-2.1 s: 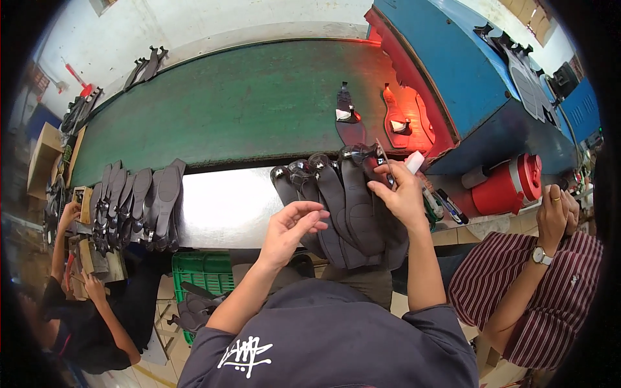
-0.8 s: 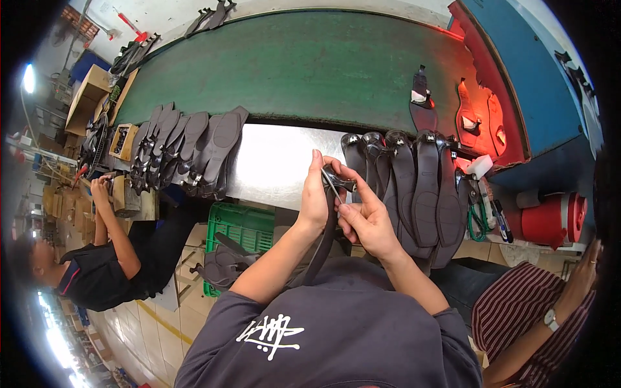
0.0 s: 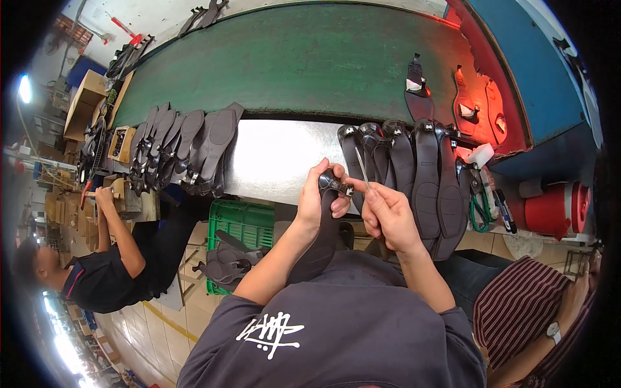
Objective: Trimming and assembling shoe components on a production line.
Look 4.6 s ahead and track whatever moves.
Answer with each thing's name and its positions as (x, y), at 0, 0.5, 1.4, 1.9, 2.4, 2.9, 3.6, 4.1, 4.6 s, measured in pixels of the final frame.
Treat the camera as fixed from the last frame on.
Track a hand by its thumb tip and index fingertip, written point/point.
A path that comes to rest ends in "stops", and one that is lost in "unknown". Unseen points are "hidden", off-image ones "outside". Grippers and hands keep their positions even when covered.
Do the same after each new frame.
thin metal trimming tool: (364, 172) (359, 180) (358, 195) (379, 178) (362, 200) (352, 202) (349, 195) (311, 239) (330, 173)
black heeled shoe sole: (323, 228) (324, 234) (326, 230) (332, 236) (327, 225) (328, 226) (330, 228) (319, 222) (316, 177)
left hand: (321, 158)/(336, 174) (330, 169)/(343, 185) (322, 166)/(334, 183) (335, 178)/(346, 196) (307, 162)/(328, 179) (301, 173)/(327, 189) (291, 174)/(321, 191) (297, 157)/(310, 180) (244, 146)/(276, 153)
right hand: (367, 192)/(353, 173) (349, 212)/(347, 176) (366, 210)/(355, 188) (357, 205)/(349, 199) (355, 214)/(356, 175) (352, 219)/(346, 185) (354, 211)/(348, 197) (329, 238)/(330, 230) (343, 192)/(339, 170)

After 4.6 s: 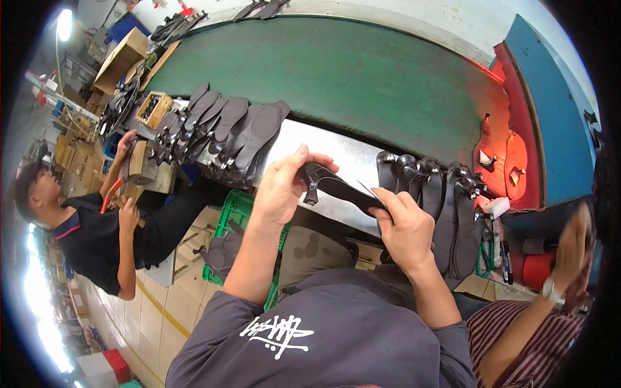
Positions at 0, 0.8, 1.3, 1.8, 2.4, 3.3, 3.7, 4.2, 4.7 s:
thin metal trimming tool: (371, 192) (332, 199) (312, 205) (410, 196) (496, 186) (361, 206) (352, 218) (340, 233) (387, 183)
black heeled shoe sole: (347, 192) (336, 206) (332, 206) (275, 186) (247, 129) stops
black heeled shoe sole: hidden hidden hidden hidden (479, 235) (371, 239) (370, 238) (357, 237) (367, 189)
left hand: (301, 146)/(327, 161) (277, 165)/(312, 190) (255, 170)/(294, 193) (184, 106)/(198, 128) (191, 142)/(189, 144) (345, 166)/(365, 191) (341, 172)/(360, 198) (340, 171)/(352, 201) (311, 144)/(338, 156)
right hand: (377, 212)/(380, 191) (339, 215)/(330, 202) (323, 220)/(325, 218) (374, 225)/(374, 221) (476, 200)/(480, 193) (371, 223)/(373, 193) (389, 223)/(375, 211) (357, 242)/(364, 242) (387, 206)/(396, 193)

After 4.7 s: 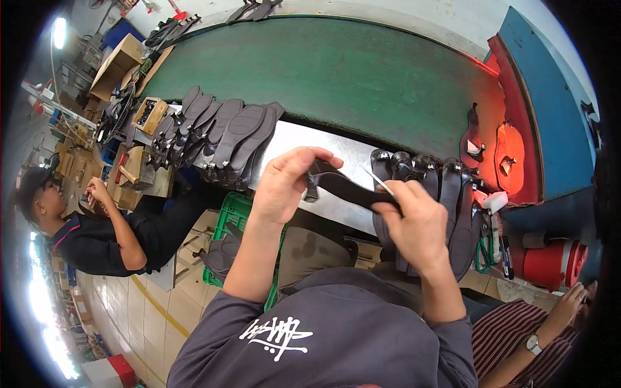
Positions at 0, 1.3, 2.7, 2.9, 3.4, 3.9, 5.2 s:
thin metal trimming tool: (379, 181) (339, 207) (324, 222) (311, 240) (342, 228) (380, 211) (347, 218)
black heeled shoe sole: (351, 190) (369, 216) (375, 211) (345, 170) (254, 139) stops
black heeled shoe sole: hidden hidden hidden hidden (463, 230) (415, 223) (379, 227)
left hand: (300, 145)/(329, 156) (307, 169)/(323, 192) (299, 166)/(311, 194) (261, 148)/(267, 159) (179, 145)/(193, 140) (367, 187)/(381, 196) (308, 176)/(332, 207)
right hand: (381, 205)/(389, 191) (348, 226)/(351, 222) (337, 241)/(341, 239) (331, 255)/(337, 253) (479, 185)/(489, 177) (369, 232)/(375, 204) (360, 237)/(362, 238)

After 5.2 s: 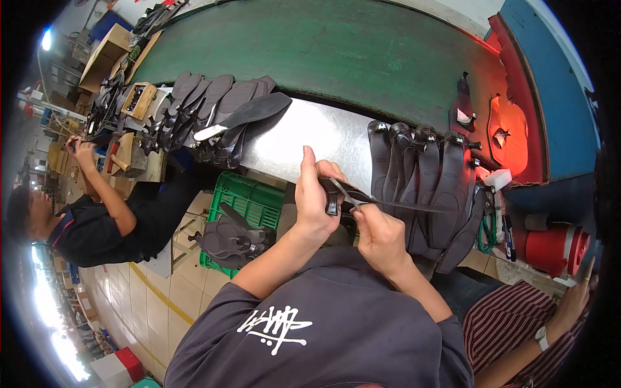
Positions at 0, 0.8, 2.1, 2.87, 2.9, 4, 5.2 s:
thin metal trimming tool: (344, 193) (355, 157) hidden (319, 218) (328, 210) (498, 179) (361, 188)
black heeled shoe sole: (244, 115) (244, 115) (244, 115) (244, 115) (244, 115) (248, 109) (229, 108)
black heeled shoe sole: (378, 202) (381, 173) (340, 218) (316, 162) (308, 137) (193, 103) (193, 103)
black heeled shoe sole: hidden hidden hidden hidden hidden (467, 227) (351, 212)
left hand: (302, 149)/(328, 181) (317, 140)/(349, 138) (336, 153)/(348, 177) (273, 97)/(306, 119) (256, 76)/(293, 98) (235, 123)/(239, 103) (348, 129)/(368, 155)
right hand: (358, 213)/(361, 214) (337, 191)/(339, 164) (379, 197)/(364, 180) (344, 227)/(349, 226) (346, 227)/(351, 225) (487, 187)/(493, 185) (377, 208)/(386, 166)

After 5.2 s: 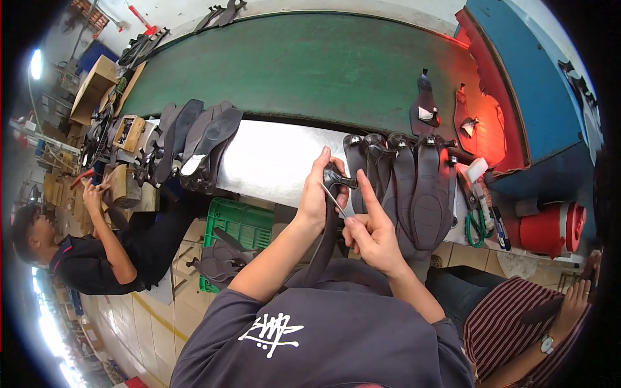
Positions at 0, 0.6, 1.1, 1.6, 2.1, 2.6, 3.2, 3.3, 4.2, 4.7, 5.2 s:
thin metal trimming tool: (335, 202) (331, 205) (329, 207) (327, 179) (317, 193) (307, 205) (299, 206) (319, 198) (454, 149) (403, 184) (363, 199)
black heeled shoe sole: (329, 225) (326, 223) (330, 230) (303, 202) (309, 193) (332, 209) (346, 205) (344, 204) (166, 123) stops
black heeled shoe sole: hidden hidden hidden hidden hidden hidden hidden hidden (438, 195) (393, 199) (333, 212)
left hand: (318, 148)/(340, 169) (309, 157)/(327, 180) (310, 156)/(332, 185) (224, 120)/(279, 145) (269, 159)/(287, 175) (275, 175)/(294, 199) (268, 170)/(287, 193) (258, 164)/(274, 185) (165, 153)/(156, 147) (334, 155)/(368, 170) (289, 173)/(310, 198)
right hand: (352, 219)/(357, 177) (384, 198)/(364, 192) (342, 222)/(350, 222) (318, 226)/(330, 201) (335, 216)/(324, 182) (320, 223)/(312, 202) (315, 226)/(319, 226) (301, 242)/(305, 241) (441, 172)/(454, 163) (405, 224)/(414, 203) (374, 232)/(370, 205)

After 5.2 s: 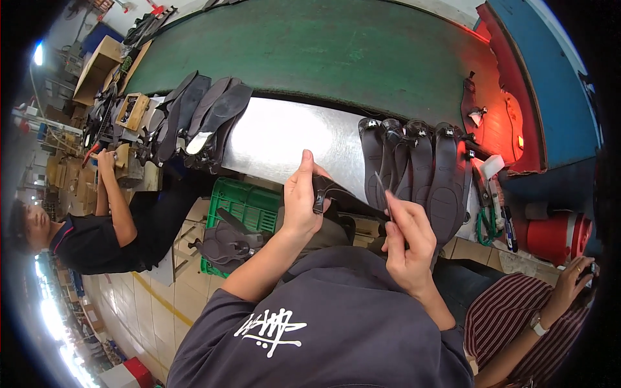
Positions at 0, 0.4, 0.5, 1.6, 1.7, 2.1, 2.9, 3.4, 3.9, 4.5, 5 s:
thin metal trimming tool: (382, 188) (345, 198) (353, 194) (330, 194) (318, 166) (355, 111) (344, 187) (346, 192) (325, 211) (491, 164) (464, 147)
black heeled shoe sole: (349, 200) (368, 204) (368, 204) (374, 177) (383, 174) (329, 185) (336, 222) (329, 217) (329, 220) (169, 99) (175, 93)
left hand: (303, 155)/(324, 182) (305, 155)/(327, 186) (305, 155)/(327, 186) (280, 128)/(316, 154) (293, 120)/(338, 133) (311, 110)/(340, 124) (317, 156)/(342, 181) (306, 153)/(333, 171) (313, 153)/(333, 176) (168, 125)/(168, 111) (167, 132)/(165, 122)
right hand: (390, 224)/(390, 196) (358, 218)/(355, 194) (361, 212)/(356, 193) (341, 215)/(343, 196) (334, 197)/(337, 163) (356, 150)/(340, 129) (355, 207)/(349, 180) (359, 214)/(353, 209) (347, 223)/(351, 219) (486, 178)/(485, 170) (447, 171)/(455, 176)

